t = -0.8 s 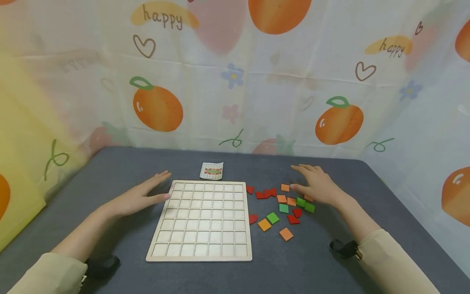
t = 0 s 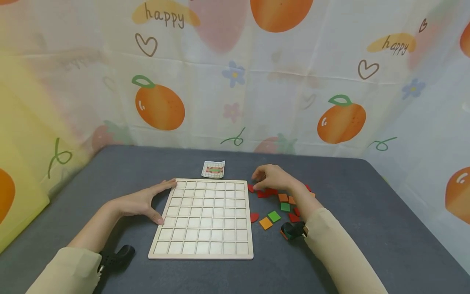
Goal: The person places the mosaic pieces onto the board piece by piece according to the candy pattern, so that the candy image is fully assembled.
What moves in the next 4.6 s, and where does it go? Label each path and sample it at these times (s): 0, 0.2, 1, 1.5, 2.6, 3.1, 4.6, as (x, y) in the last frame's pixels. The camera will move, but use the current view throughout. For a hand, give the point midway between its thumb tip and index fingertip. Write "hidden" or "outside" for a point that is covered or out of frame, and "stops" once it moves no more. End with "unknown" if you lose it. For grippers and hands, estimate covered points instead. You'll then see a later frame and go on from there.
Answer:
red quarter-circle tile: (251, 189) (251, 189) (250, 187) (253, 189) (242, 199) (241, 203) (241, 204)
right hand: (248, 183) (246, 185) (244, 186) (246, 183) (237, 195) (238, 199) (247, 188)

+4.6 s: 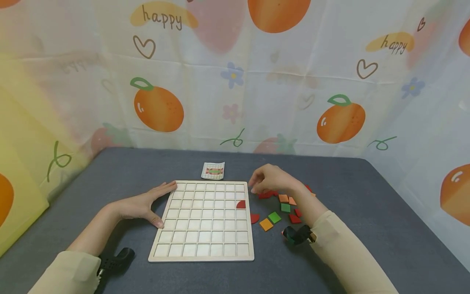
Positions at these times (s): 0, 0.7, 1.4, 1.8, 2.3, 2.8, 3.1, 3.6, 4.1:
orange square tile: (287, 187) (287, 187) (287, 187) (287, 187) (288, 186) (286, 185) (278, 185) (259, 191) (244, 205)
right hand: (247, 189) (274, 181) (281, 187) (281, 187) (281, 185) (279, 182) (271, 182) (253, 187) (238, 201)

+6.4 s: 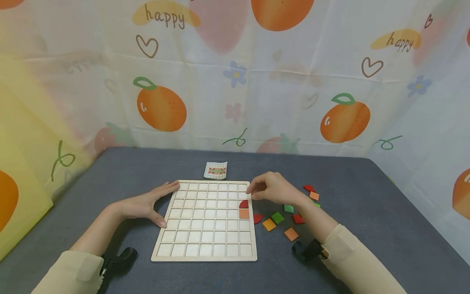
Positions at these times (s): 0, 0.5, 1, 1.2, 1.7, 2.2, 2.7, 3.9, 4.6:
red quarter-circle tile: (278, 191) (278, 191) (278, 191) (278, 191) (278, 191) (278, 191) (279, 190) (245, 215) (245, 223)
right hand: (246, 196) (264, 183) (272, 187) (272, 190) (273, 192) (273, 191) (274, 192) (241, 215) (241, 220)

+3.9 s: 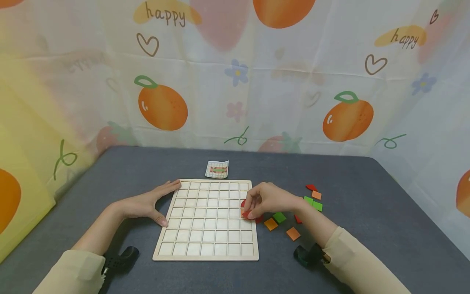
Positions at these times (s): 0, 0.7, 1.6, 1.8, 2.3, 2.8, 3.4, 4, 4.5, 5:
right hand: (243, 214) (242, 220) (242, 223) (242, 224) (241, 225) (241, 225) (241, 224) (253, 191) (278, 184) (276, 191)

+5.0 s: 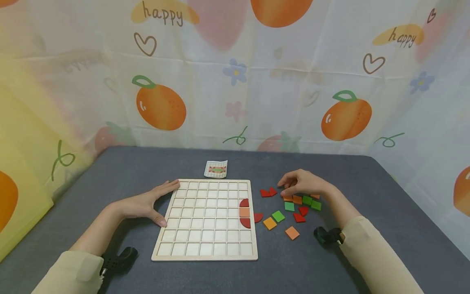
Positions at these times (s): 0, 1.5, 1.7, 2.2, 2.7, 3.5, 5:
red quarter-circle tile: (272, 192) (272, 172) (266, 176) (244, 195) (234, 215) (233, 222) (232, 222)
right hand: (275, 190) (264, 174) (258, 177) (238, 195) (229, 212) (230, 219) (240, 198)

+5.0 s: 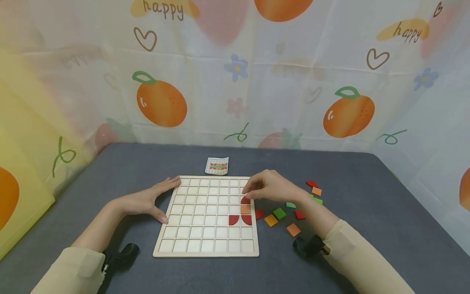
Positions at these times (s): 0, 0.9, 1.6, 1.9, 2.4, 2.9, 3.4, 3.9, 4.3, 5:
red quarter-circle tile: (259, 214) (259, 214) (258, 214) (259, 211) (260, 200) (254, 187) (245, 189) (236, 193) (234, 199) (233, 200)
right hand: (241, 196) (254, 211) (253, 213) (254, 212) (253, 200) (247, 191) (238, 191) (229, 192) (227, 196) (228, 198)

